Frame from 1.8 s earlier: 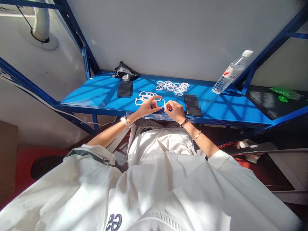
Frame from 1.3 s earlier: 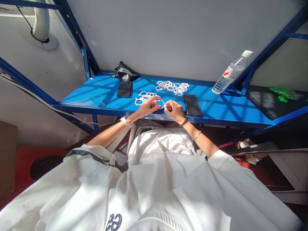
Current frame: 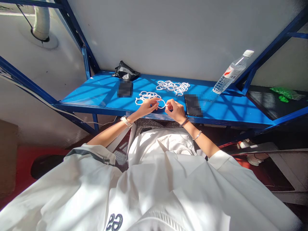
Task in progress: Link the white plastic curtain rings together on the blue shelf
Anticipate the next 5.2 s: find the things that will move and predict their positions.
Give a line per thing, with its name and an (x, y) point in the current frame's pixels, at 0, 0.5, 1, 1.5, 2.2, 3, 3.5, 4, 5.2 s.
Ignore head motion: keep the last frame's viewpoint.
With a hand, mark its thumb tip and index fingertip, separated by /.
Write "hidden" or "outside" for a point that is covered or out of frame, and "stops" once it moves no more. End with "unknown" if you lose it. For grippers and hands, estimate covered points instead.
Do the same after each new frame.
white plastic curtain ring: (161, 104) (162, 105) (162, 104) (162, 105) (161, 104) (163, 104) (163, 104) (164, 104) (167, 99)
left hand: (160, 103)/(163, 101) (160, 103)/(162, 102) (161, 104)/(162, 102) (162, 106)/(163, 102) (163, 109)/(163, 101) (163, 105)/(157, 110) (162, 104)/(157, 109) (164, 103)/(156, 106) (167, 99)/(166, 101)
right hand: (167, 107)/(166, 105) (167, 108)/(166, 106) (167, 108)/(167, 108) (166, 108)/(166, 109) (165, 109)/(165, 110) (164, 107)/(165, 110) (164, 107)/(164, 107) (165, 106)/(165, 103) (167, 107)/(165, 98)

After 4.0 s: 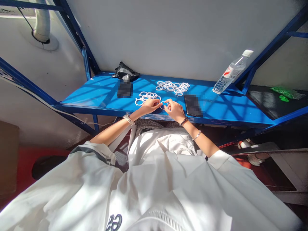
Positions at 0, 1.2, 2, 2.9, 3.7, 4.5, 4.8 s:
white plastic curtain ring: (164, 104) (168, 100) (168, 99) hidden hidden hidden hidden
white plastic curtain ring: hidden hidden hidden hidden (182, 82) (169, 96) (169, 97)
left hand: (164, 103)/(156, 107) (167, 100)/(166, 101) (172, 96)/(169, 98) (165, 96)/(168, 95) (166, 100)/(168, 99) (174, 105)/(176, 93) (174, 104)/(176, 90)
right hand: (165, 106)/(165, 103) (167, 107)/(165, 99) (167, 105)/(168, 96) (177, 96)/(177, 95) (181, 82)/(182, 82) (167, 99)/(168, 103) (169, 99)/(169, 105)

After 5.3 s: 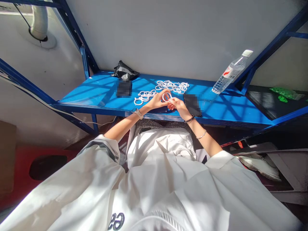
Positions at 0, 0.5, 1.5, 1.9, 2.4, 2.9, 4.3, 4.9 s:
left hand: (172, 103)/(171, 95) (172, 103)/(169, 98) (171, 103)/(169, 98) (173, 104)/(170, 98) (170, 102)/(170, 99) (170, 102)/(169, 99) (172, 97)/(169, 100) (171, 94)/(168, 99)

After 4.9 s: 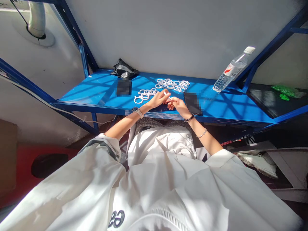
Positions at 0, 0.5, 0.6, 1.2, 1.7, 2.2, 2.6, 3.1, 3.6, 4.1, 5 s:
white plastic curtain ring: (168, 96) (168, 96) (168, 96) (166, 99) (167, 110) (168, 107) (164, 107) stops
left hand: (171, 93)/(168, 98) (171, 92)/(167, 98) (171, 93)/(167, 98) (171, 96)/(168, 97) (166, 116)/(168, 112) (166, 117)/(168, 109) (164, 119)/(168, 109) (164, 119)/(168, 109) (164, 119)/(166, 108) (164, 120)/(167, 109) (165, 120)/(168, 109)
right hand: (168, 99)/(167, 102) (169, 99)/(168, 102) (169, 98)/(168, 102) (167, 98)/(168, 104) (167, 103)/(166, 108) (174, 103)/(171, 105) (169, 107)/(168, 108) (170, 108)/(168, 109) (171, 108)/(169, 108) (171, 107)/(169, 105) (174, 109)/(168, 109)

